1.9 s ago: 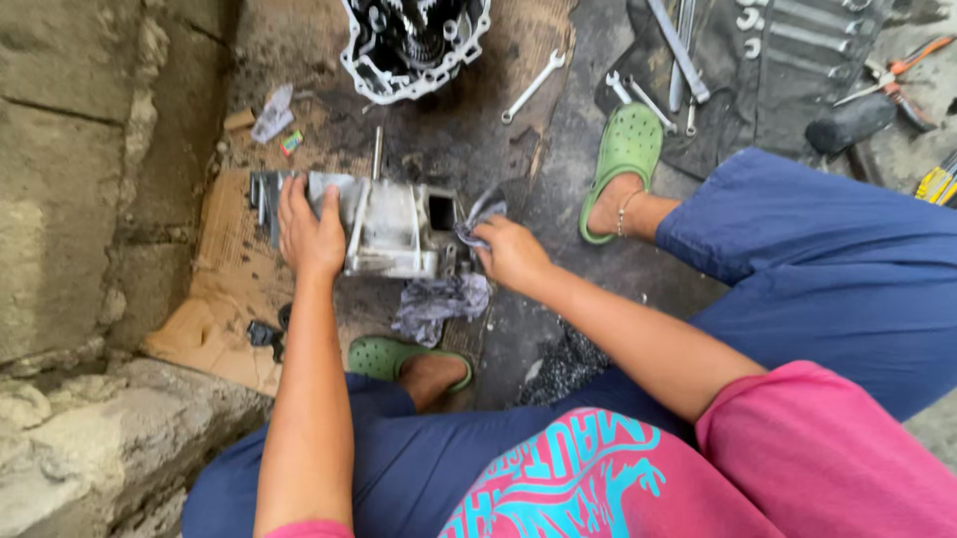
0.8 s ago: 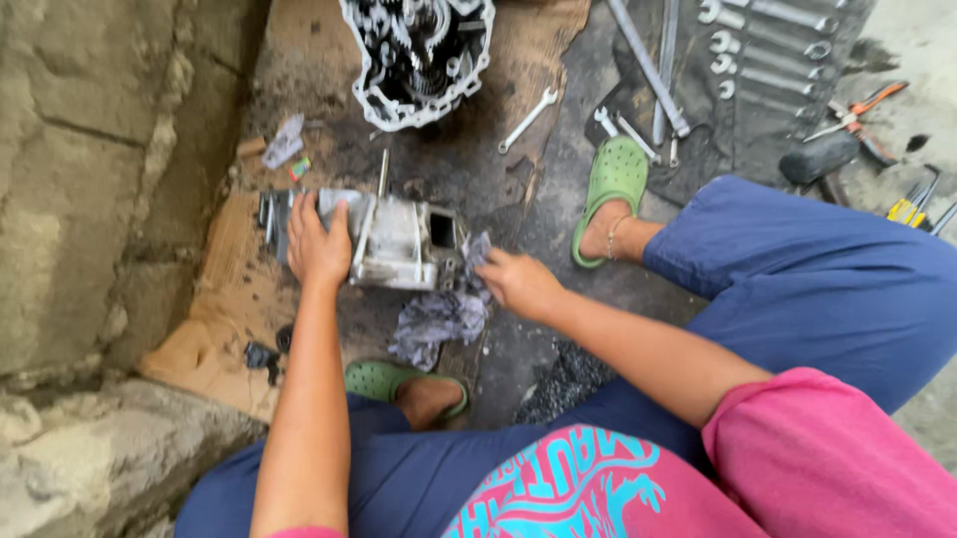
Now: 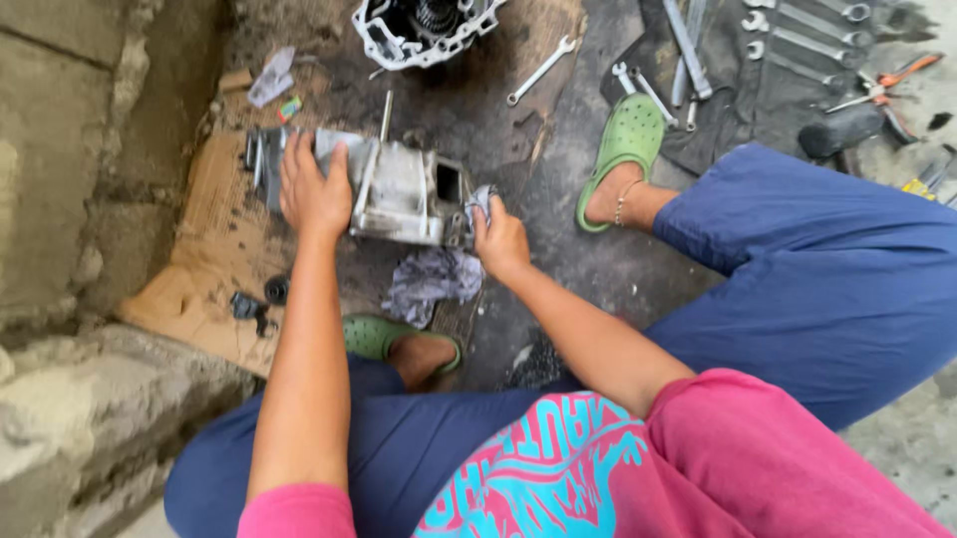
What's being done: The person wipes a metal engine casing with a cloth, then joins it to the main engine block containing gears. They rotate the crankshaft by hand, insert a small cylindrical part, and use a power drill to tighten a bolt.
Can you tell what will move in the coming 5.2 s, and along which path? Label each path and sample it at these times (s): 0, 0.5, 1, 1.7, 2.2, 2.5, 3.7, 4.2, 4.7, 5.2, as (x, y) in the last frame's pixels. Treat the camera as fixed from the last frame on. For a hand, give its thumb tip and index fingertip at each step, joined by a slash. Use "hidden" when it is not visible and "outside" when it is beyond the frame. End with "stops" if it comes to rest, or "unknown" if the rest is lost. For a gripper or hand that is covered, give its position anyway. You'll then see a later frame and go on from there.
silver metal engine casing: (371, 188) (379, 189) (381, 174) (382, 177) (379, 188) (379, 182) (378, 193) (381, 194) (390, 183) (403, 159)
small lavender-gray cloth: (481, 203) (503, 205) (499, 224) (509, 215) (539, 237) (513, 222) (506, 234) (511, 271) (514, 209) (520, 161)
left hand: (342, 151)/(306, 136) (347, 147)/(312, 133) (349, 135)/(314, 120) (352, 136)/(315, 118) (351, 146)/(312, 127) (351, 145)/(311, 127) (350, 155)/(308, 136) (354, 156)/(311, 138) (358, 144)/(318, 127) (368, 118)/(332, 97)
right hand: (471, 210)/(485, 212) (490, 208)/(508, 199) (496, 206)/(491, 196) (505, 211)/(515, 209) (543, 226)/(553, 222) (494, 234)/(502, 226) (508, 238)/(506, 226) (515, 269)/(512, 256) (502, 209)/(511, 195) (514, 159)/(524, 149)

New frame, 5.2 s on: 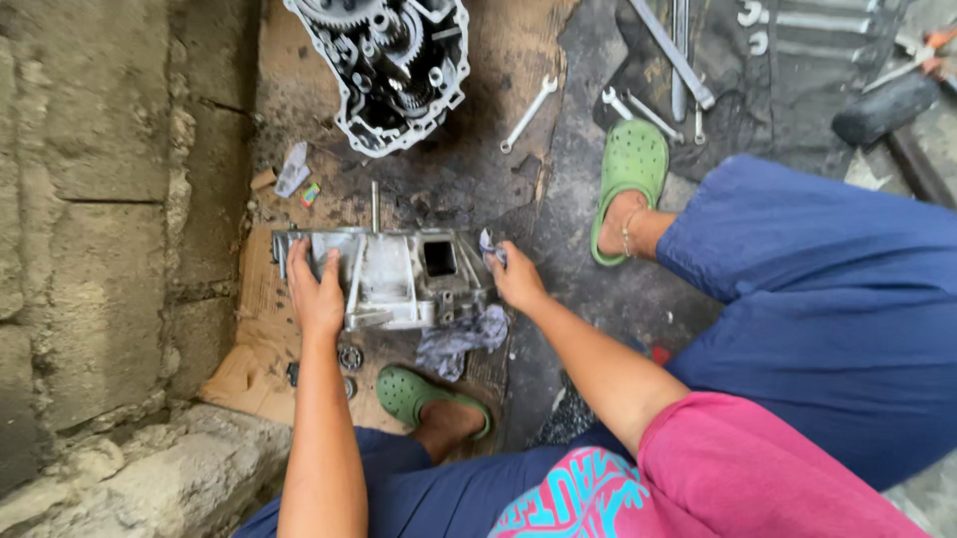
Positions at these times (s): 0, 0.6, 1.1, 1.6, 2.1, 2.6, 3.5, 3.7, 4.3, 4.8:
silver metal engine casing: (377, 278) (347, 283) (344, 295) (341, 297) (340, 306) (338, 311) (342, 314) (338, 316) (335, 325) (315, 330)
small lavender-gray cloth: (492, 251) (446, 253) (442, 247) (431, 271) (434, 293) (434, 303) (432, 281) (445, 282) (391, 303) (336, 291)
left hand: (335, 253)/(304, 239) (312, 259)/(277, 245) (308, 269)/(275, 255) (307, 271)/(272, 258) (308, 281)/(271, 267) (305, 285)/(267, 271) (307, 291)/(269, 277) (303, 291)/(265, 276) (299, 299)/(262, 284) (278, 304)/(238, 288)
right hand: (485, 251)/(495, 238) (444, 255)/(448, 246) (436, 259)/(450, 256) (423, 276)/(438, 272) (426, 300)/(439, 294) (405, 284)/(413, 278) (421, 251)/(414, 254) (449, 229)/(428, 246) (382, 311)/(383, 284) (341, 303)/(339, 285)

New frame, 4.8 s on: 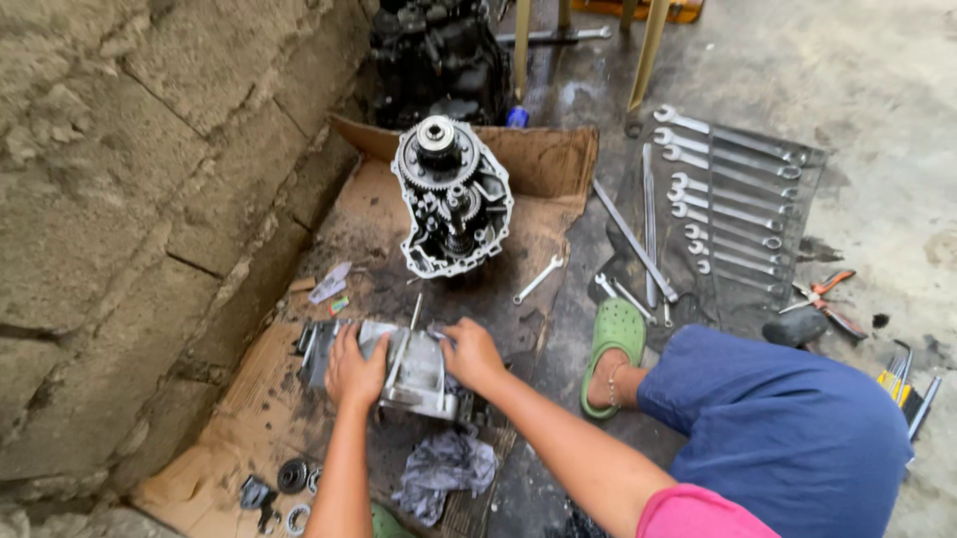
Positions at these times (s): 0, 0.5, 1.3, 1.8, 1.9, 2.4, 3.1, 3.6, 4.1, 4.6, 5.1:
small lavender-gray cloth: (440, 332) (435, 334) (446, 342) (516, 399) (503, 395) (523, 370) (518, 389) (441, 337) (435, 358) (433, 338) (427, 336)
right hand: (441, 340)/(441, 330) (443, 340)/(443, 334) (445, 360)/(443, 353) (541, 368)/(511, 377) (511, 369)/(494, 384) (518, 289)/(515, 290) (525, 419)/(534, 390) (434, 342)/(442, 328) (438, 368)/(441, 354) (436, 354)/(439, 344) (429, 345)/(433, 331)

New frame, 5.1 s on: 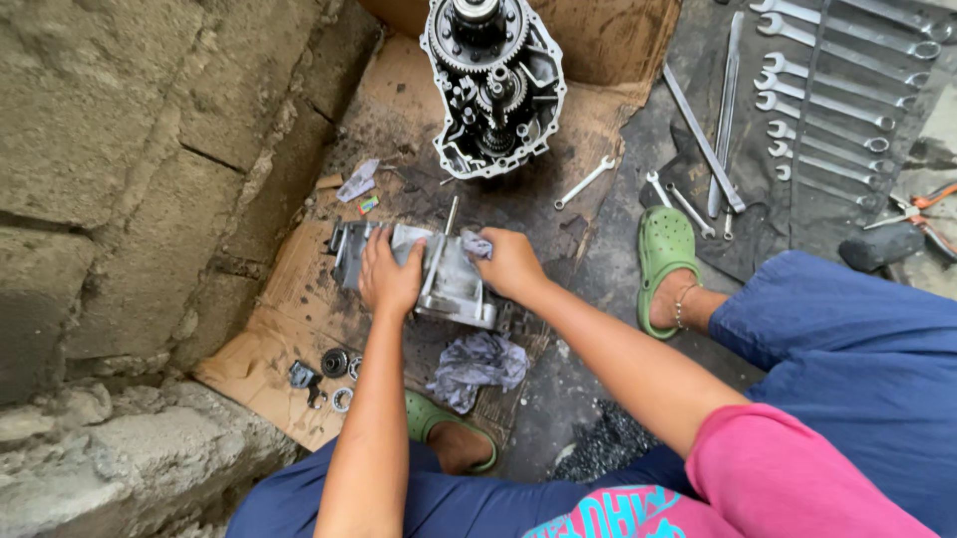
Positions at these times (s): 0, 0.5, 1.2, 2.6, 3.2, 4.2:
silver metal engine casing: (432, 272) (431, 270) (426, 278) (422, 293) (417, 282) (416, 279)
small lavender-gray cloth: (476, 244) (473, 227) (466, 227) (463, 229) (433, 270) (427, 293)
left hand: (423, 244)/(386, 230) (421, 241)/(386, 226) (408, 247)/(380, 236) (398, 253)/(375, 241) (401, 246)/(377, 235) (404, 245)/(379, 235)
right hand: (477, 254)/(482, 238) (476, 237)/(474, 222) (477, 242)/(463, 226) (458, 214)/(462, 210) (450, 283)/(428, 267) (443, 303)/(432, 286)

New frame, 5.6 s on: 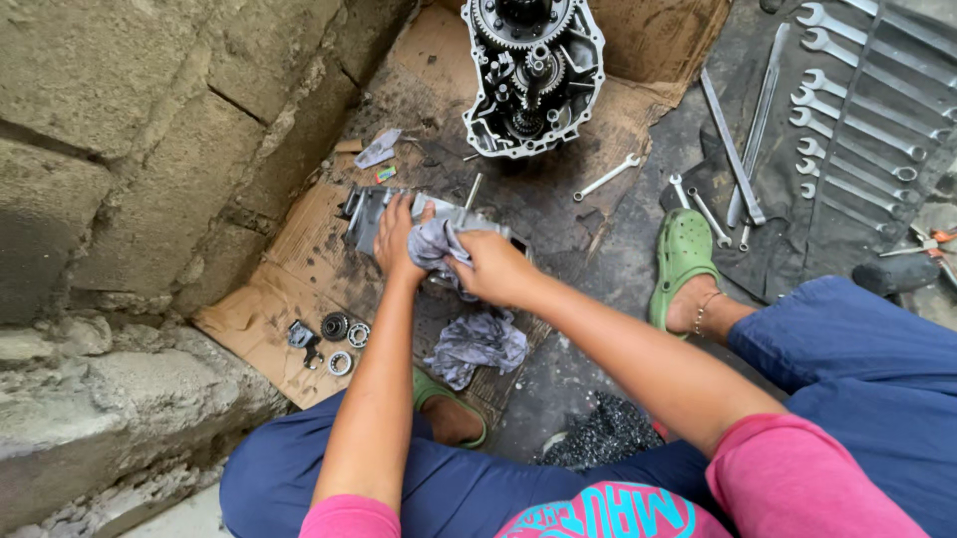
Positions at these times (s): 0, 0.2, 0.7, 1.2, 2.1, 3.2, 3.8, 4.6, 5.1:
silver metal engine casing: (440, 241) (436, 238) (426, 241) (407, 248) (414, 246) (421, 259) stops
small lavender-gray cloth: (437, 244) (446, 250) (421, 278) (460, 297) (439, 294) (561, 271) (551, 277) (510, 292) (511, 291)
left hand: (436, 206)/(409, 194) (432, 205)/(404, 192) (418, 202)/(399, 190) (405, 215)/(387, 203) (413, 218)/(395, 208) (418, 226)/(398, 213) (425, 224)/(405, 211) stops
right hand: (450, 262)/(460, 254) (455, 267)/(461, 259) (423, 291)/(428, 264) (460, 298)/(461, 268) (421, 296)/(429, 270) (545, 270)/(552, 256) (548, 278)/(544, 264) (516, 308)/(506, 282) (513, 303)/(507, 281)

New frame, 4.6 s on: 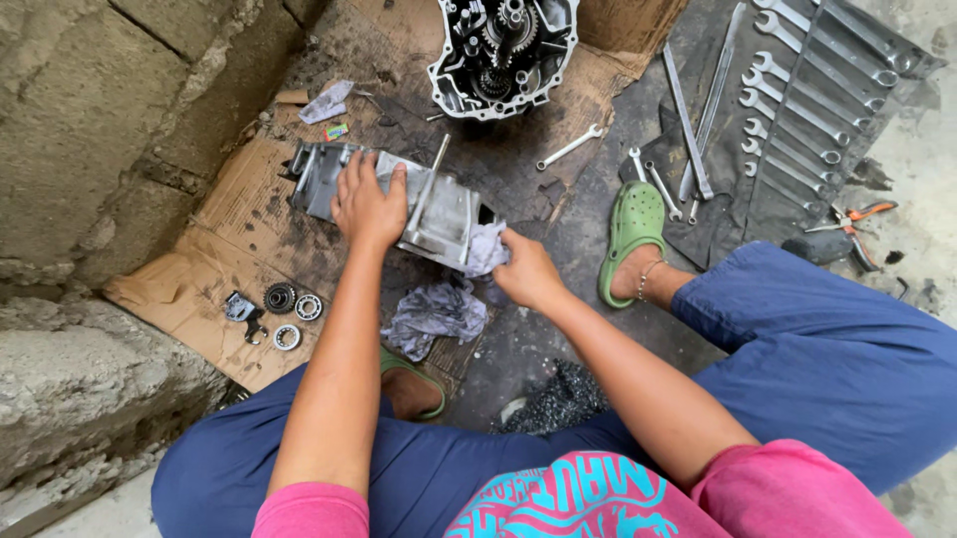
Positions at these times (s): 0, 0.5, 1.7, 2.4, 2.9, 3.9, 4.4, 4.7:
silver metal engine casing: (401, 206) (398, 204) (400, 207) (444, 201) (471, 194) (310, 252) (279, 309) (267, 298)
small lavender-gray cloth: (484, 250) (486, 248) (524, 230) (508, 226) (557, 236) (516, 318) stops
left hand: (402, 169)/(372, 155) (401, 173)/(371, 158) (408, 174)/(371, 155) (435, 166)/(398, 143) (458, 150)/(424, 128) (219, 173)/(263, 145) (278, 327)/(263, 335) (393, 356)/(377, 341)
right hand: (500, 263)/(489, 236) (496, 258)/(489, 235) (525, 231)/(522, 222) (539, 207)/(533, 216) (603, 189)/(584, 205) (389, 198)/(399, 205) (299, 282)/(306, 247) (298, 282)/(303, 269)

